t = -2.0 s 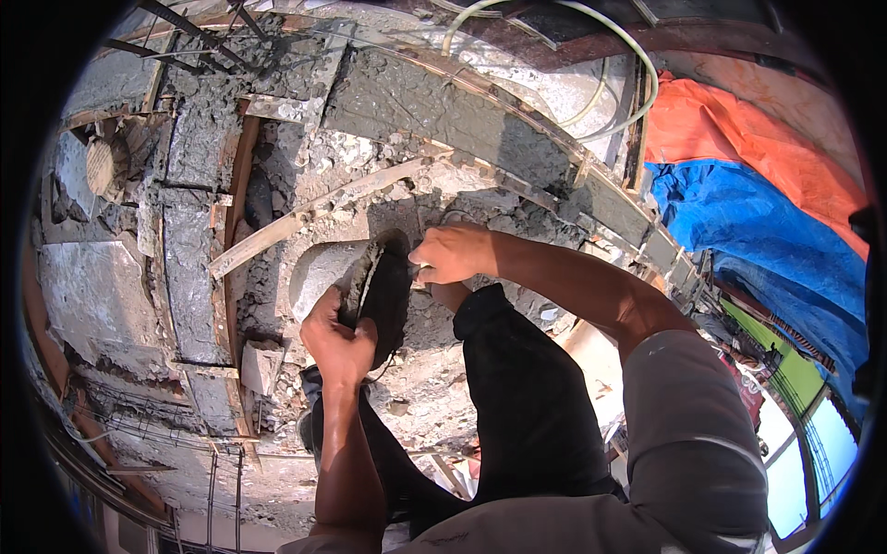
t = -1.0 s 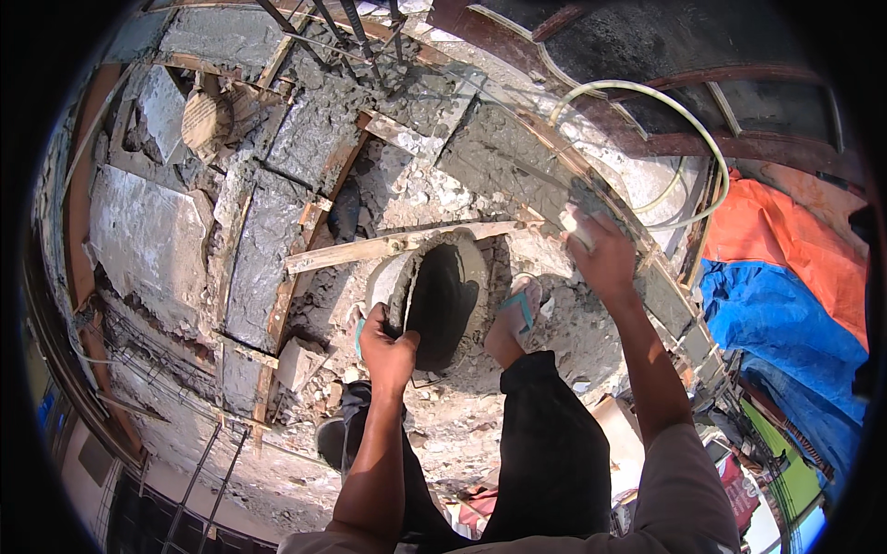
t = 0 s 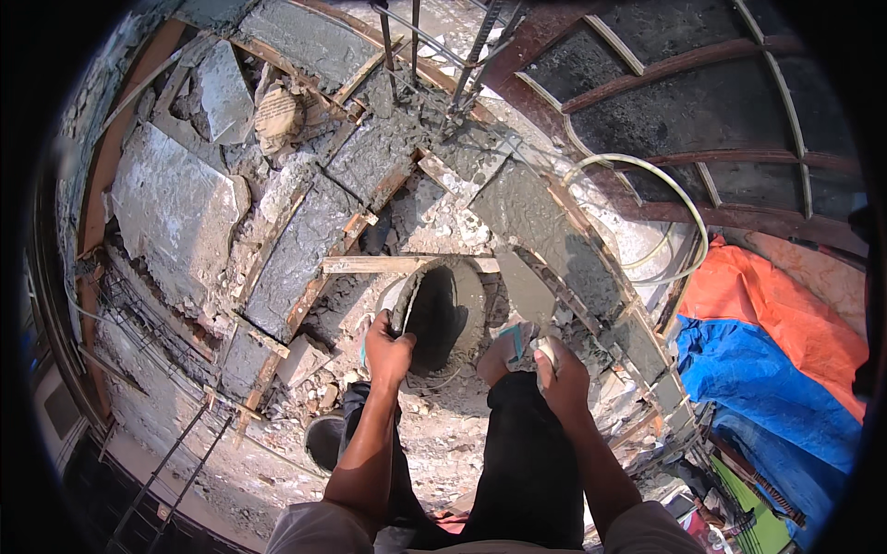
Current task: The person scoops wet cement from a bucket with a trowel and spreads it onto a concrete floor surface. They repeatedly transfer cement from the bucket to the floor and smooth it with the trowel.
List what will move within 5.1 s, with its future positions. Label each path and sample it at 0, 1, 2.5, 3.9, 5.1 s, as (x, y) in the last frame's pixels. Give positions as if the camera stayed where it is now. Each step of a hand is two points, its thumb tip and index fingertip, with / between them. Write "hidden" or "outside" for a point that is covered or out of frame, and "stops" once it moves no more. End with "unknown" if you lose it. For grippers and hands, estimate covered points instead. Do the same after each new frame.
large cement-coated bucket: (432, 316) hidden hidden outside outside
trowel with wooden handle: (534, 312) hidden hidden (732, 471) (704, 438)

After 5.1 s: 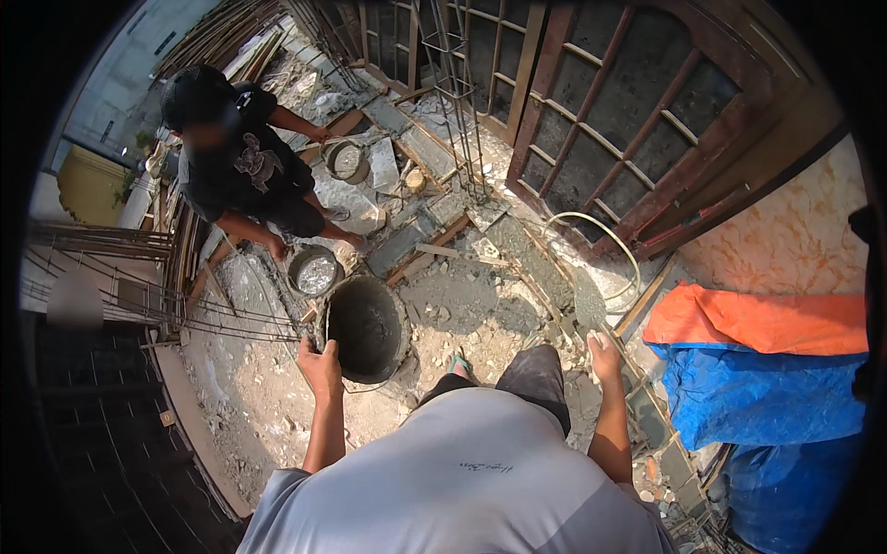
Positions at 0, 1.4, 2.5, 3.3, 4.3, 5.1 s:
large cement-coated bucket: (363, 330) (423, 474) (444, 358) (435, 321) (484, 337) (488, 337)
trowel with wooden handle: (592, 312) (647, 325) (486, 337) (475, 319) (556, 355) (530, 325)
left hand: (329, 342)/(324, 340) (402, 494)/(398, 504) (405, 372)/(400, 364) (403, 310)/(403, 295) (460, 346)/(455, 346) (487, 350)/(484, 350)
right hand: (590, 336)/(596, 334) (648, 348)/(654, 341) (524, 341)/(502, 332) (484, 332)/(485, 319) (577, 371)/(573, 361) (542, 343)/(541, 328)

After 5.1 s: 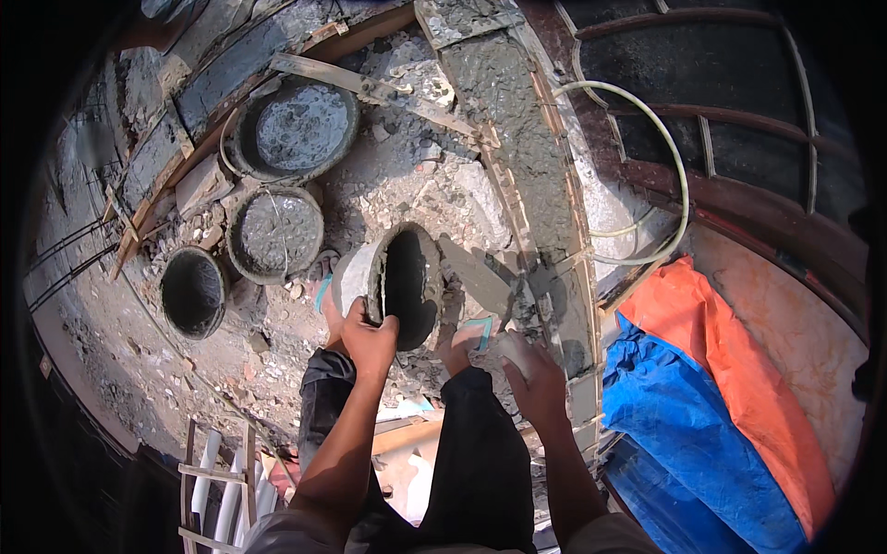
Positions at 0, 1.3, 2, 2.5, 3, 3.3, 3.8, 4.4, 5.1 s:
large cement-coated bucket: (392, 287) (402, 297) (366, 247) (385, 251) (378, 245) (374, 248) (378, 243) (399, 262) (424, 276)
trowel with wooden handle: (492, 302) (423, 311) (548, 208) (517, 168) (523, 194) (495, 109) (555, 212) (458, 229) (463, 277)
left hand: (388, 317)/(380, 316) (359, 314)/(354, 302) (342, 285)/(332, 280) (357, 290)/(351, 283) (358, 284)/(344, 282) (354, 285)/(337, 289) (359, 280)/(350, 278) (372, 285)/(372, 273) (387, 304)/(398, 279)
right hand: (510, 356)/(517, 323) (447, 347)/(436, 324) (544, 250)/(557, 233) (512, 195)/(526, 192) (512, 229)/(525, 224) (498, 127)/(511, 123) (545, 232)/(556, 237) (488, 271)/(479, 247) (467, 334)/(465, 308)

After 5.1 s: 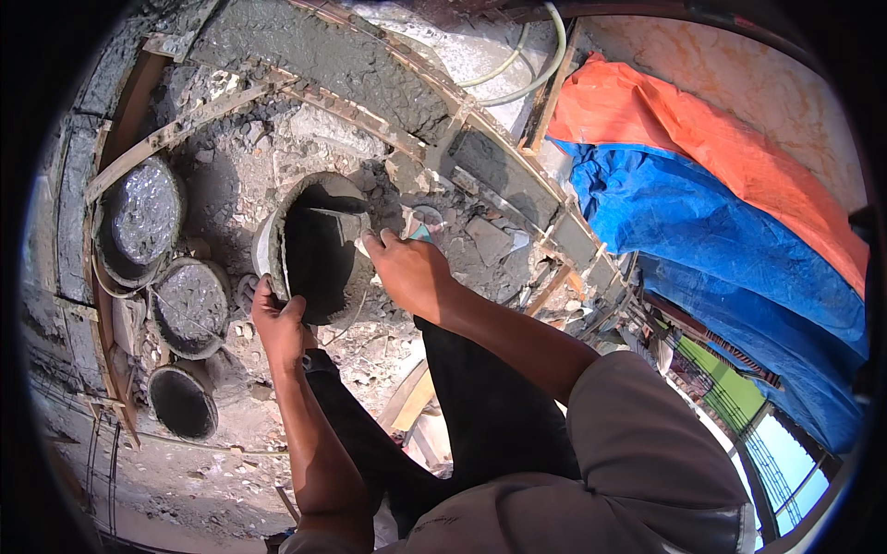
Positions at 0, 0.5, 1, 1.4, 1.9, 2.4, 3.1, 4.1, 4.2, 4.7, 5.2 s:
large cement-coated bucket: (313, 249) (324, 240) (329, 246) (311, 235) (327, 208) (414, 162) (510, 133) (471, 136) (499, 127) (474, 132) (281, 215)
trowel with wooden handle: (349, 222) (360, 207) (385, 230) (305, 235) (279, 264) (271, 266) (288, 250) (284, 251) (283, 252) (277, 253) (252, 300)
left hand: (300, 299)/(292, 272) (296, 298)/(284, 261) (312, 289)/(303, 272) (313, 267)/(319, 259) (314, 282)/(306, 271) (290, 279)/(291, 249) (316, 271)/(317, 245) (310, 261)/(314, 243) (311, 264)/(315, 245) (303, 260)/(307, 243) (274, 287)/(270, 281)
right hand: (390, 270)/(372, 247) (407, 243)/(389, 224) (430, 278)/(429, 244) (343, 306)/(344, 271) (359, 269)/(349, 250) (495, 159)/(488, 155) (547, 168)/(526, 146) (515, 160)/(500, 148) (540, 158)/(515, 136) (531, 167)/(510, 153) (355, 195)/(357, 167)

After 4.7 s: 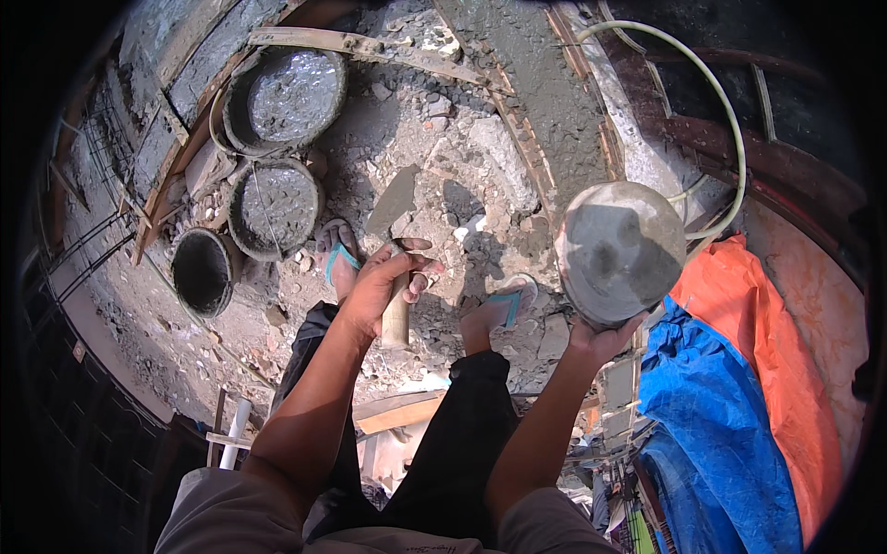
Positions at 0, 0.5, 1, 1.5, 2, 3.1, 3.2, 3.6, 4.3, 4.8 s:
large cement-coated bucket: (621, 253) (413, 197) (375, 163) (432, 195) (655, 255) (446, 212) stops
trowel with wooden handle: (394, 233) (338, 250) (332, 251) (332, 253) (356, 244) (371, 279) (377, 283) hidden hidden (416, 289)
small cement bucket with wire handle: (274, 208) (274, 208) (274, 208) (274, 208) (274, 208) (274, 208) (274, 208) (267, 209) (397, 328) (525, 370)
left hand: (413, 258)/(425, 244) (366, 256)/(365, 247) (363, 259)/(363, 254) (354, 260)/(355, 255) (380, 259)/(380, 251) (393, 278)/(376, 273) (397, 280)/(382, 279) (376, 267)/(382, 259) (409, 328)/(412, 330) (425, 325)/(414, 307)
right hand: (642, 313)/(632, 287) (489, 231)/(506, 208) (436, 222)/(402, 194) (439, 218)/(455, 209) (666, 293)/(656, 274) (444, 216)/(463, 171) (374, 181)/(402, 140) (240, 192)/(254, 209) (314, 527)/(362, 513) (485, 452)/(505, 458)

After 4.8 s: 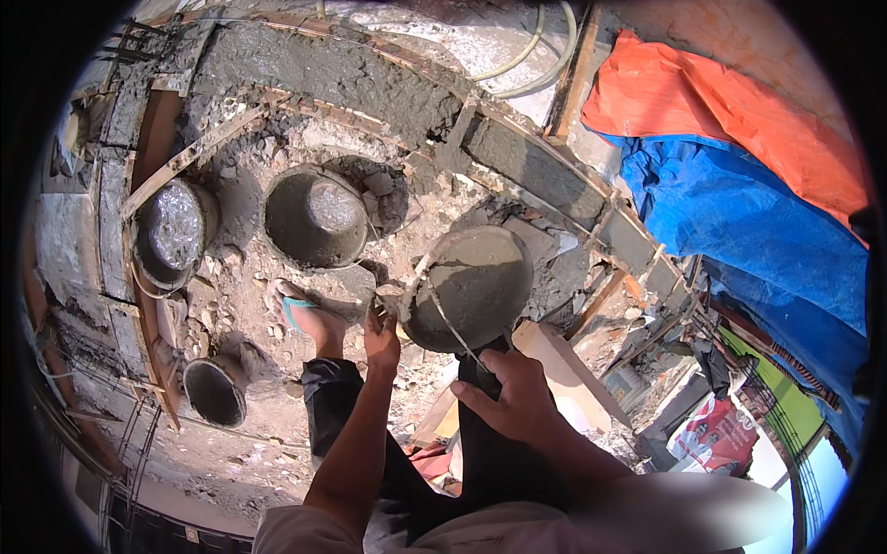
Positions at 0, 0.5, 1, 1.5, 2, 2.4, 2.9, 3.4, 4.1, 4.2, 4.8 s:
small cement bucket with wire handle: (468, 288) (494, 248) (502, 194) (504, 186) (537, 207) (572, 225) (586, 239) (598, 253) (535, 224) (521, 223) (416, 226)
left hand: (389, 312)/(377, 304) (434, 269)/(443, 274) (470, 242)/(480, 234) (453, 248)/(451, 243) (448, 281)/(445, 278) (432, 289)/(432, 283) (433, 286)/(435, 287) (424, 284)/(431, 283) (428, 286)/(434, 282) (437, 288)/(446, 270) (428, 278)/(406, 260)
right hand: (455, 389)/(491, 384) (509, 316)/(534, 294) (531, 197)/(552, 185) (517, 166)/(542, 178) (545, 194)/(571, 193) (575, 216)/(592, 208) (579, 229)/(593, 219) (577, 242)/(590, 231) (514, 229)/(532, 215) (498, 249)/(515, 240) (446, 309)/(457, 279)

